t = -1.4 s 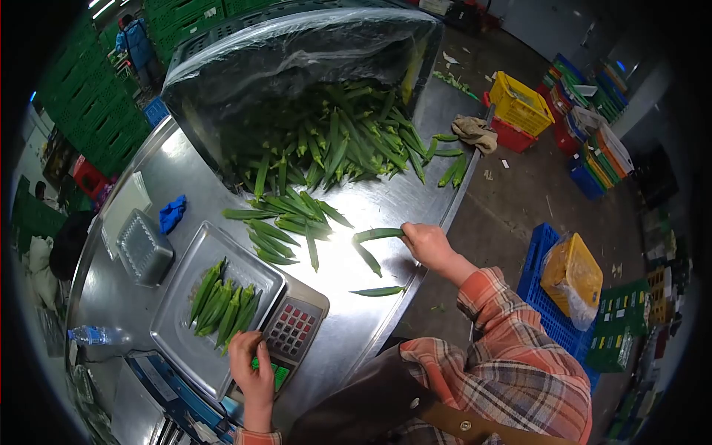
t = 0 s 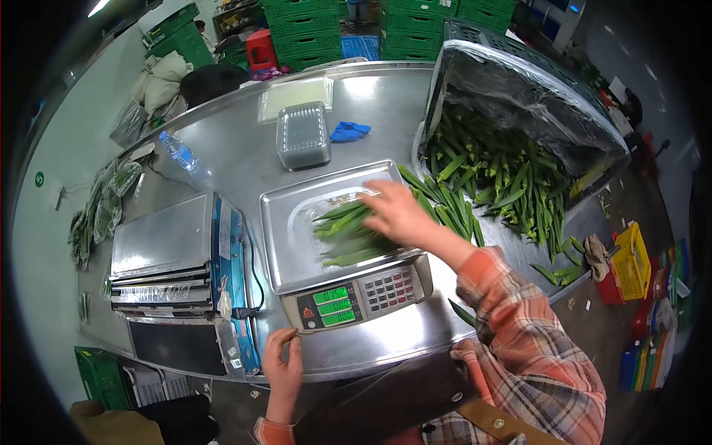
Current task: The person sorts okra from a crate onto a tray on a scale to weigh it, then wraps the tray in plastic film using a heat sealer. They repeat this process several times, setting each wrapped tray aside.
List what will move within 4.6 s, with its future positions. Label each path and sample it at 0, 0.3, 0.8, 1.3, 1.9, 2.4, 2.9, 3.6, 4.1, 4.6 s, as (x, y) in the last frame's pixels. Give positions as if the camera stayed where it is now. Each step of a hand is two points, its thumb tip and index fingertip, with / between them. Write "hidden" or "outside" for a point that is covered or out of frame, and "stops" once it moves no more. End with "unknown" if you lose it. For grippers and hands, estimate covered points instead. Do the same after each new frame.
clear plastic tray of okra: (356, 231) (356, 231) (356, 231) (322, 235) (146, 246) (146, 246) (146, 246) (146, 246) (132, 269) (159, 348)
sheet of clear plastic film: hidden hidden hidden (165, 293) (165, 293) (166, 294) (162, 289) (171, 236) (160, 260) (184, 347)
left hand: (296, 339)/(294, 333) (271, 341)/(271, 336) (269, 283)/(265, 267) (273, 259)/(266, 227) (127, 257)/(124, 240) (113, 291)/(111, 294) (110, 283)/(113, 292) (129, 227)/(130, 230) (115, 263)/(121, 273) (139, 357)/(145, 367)
right hand: (372, 217)/(367, 195) (440, 202)/(440, 184) (421, 208)/(423, 196) (372, 213)/(377, 213) (166, 240)/(173, 238) (185, 293)/(186, 295) (163, 289)/(169, 296) (160, 212)/(168, 214) (149, 253)/(154, 267) (172, 346)/(182, 349)

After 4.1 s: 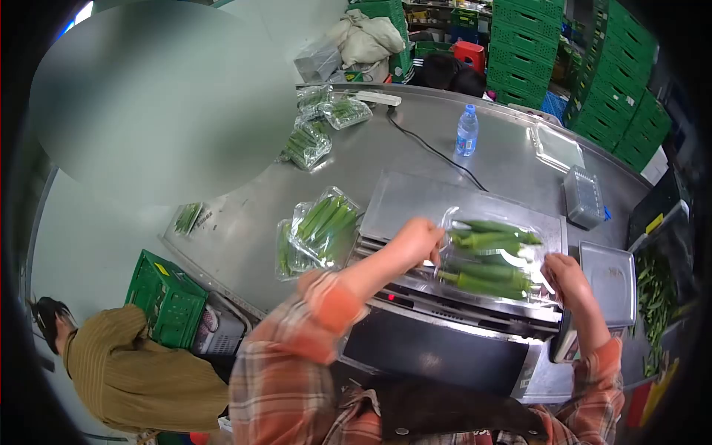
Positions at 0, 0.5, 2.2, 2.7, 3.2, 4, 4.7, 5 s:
clear plastic tray of okra: (491, 258) (451, 362) hidden hidden hidden hidden hidden hidden
sheet of clear plastic film: (492, 256) (445, 357) hidden hidden hidden hidden hidden hidden
clear plastic tray: hidden hidden hidden hidden (589, 285) (589, 285) (607, 294) (608, 290)
handful of okra pods: hidden hidden (635, 305) (635, 305) (635, 305) (649, 300) (627, 294) (626, 291)
left hand: (442, 232)/(436, 247) (388, 367)/(384, 379) unknown
right hand: (546, 256)/(543, 273) (497, 364)/(506, 367) unknown

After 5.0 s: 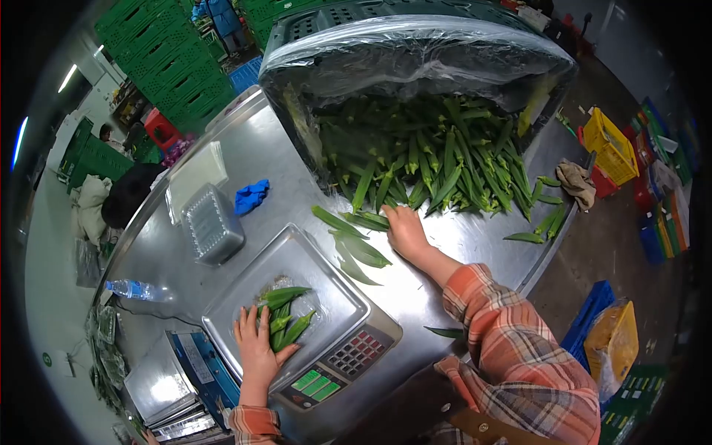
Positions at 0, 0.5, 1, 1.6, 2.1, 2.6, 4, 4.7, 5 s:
clear plastic tray: (280, 316) (284, 318) (274, 326) (274, 326) (274, 326) (273, 321) (261, 343) (267, 336) (269, 330)
handful of okra pods: (283, 315) (281, 319) (280, 332) (260, 344) hidden hidden hidden hidden hidden
handful of okra pods: (356, 241) (348, 243) (348, 235) (276, 299) (257, 328) hidden hidden hidden hidden
left hand: (299, 348)/(264, 310) (290, 359)/(259, 324) (286, 289)/(289, 275) (211, 349)/(207, 332) (232, 336)/(224, 321) (250, 334)/(238, 318) (287, 382)/(230, 357) (243, 328)/(229, 311) (230, 349)/(217, 332)
right hand: (391, 227)/(383, 207) (353, 271)/(342, 223) (366, 249)/(352, 224) (305, 303)/(269, 287) (286, 363)/(243, 338) (293, 296)/(275, 282) (282, 287)/(272, 264) (261, 310)/(257, 297) (302, 280)/(307, 274)

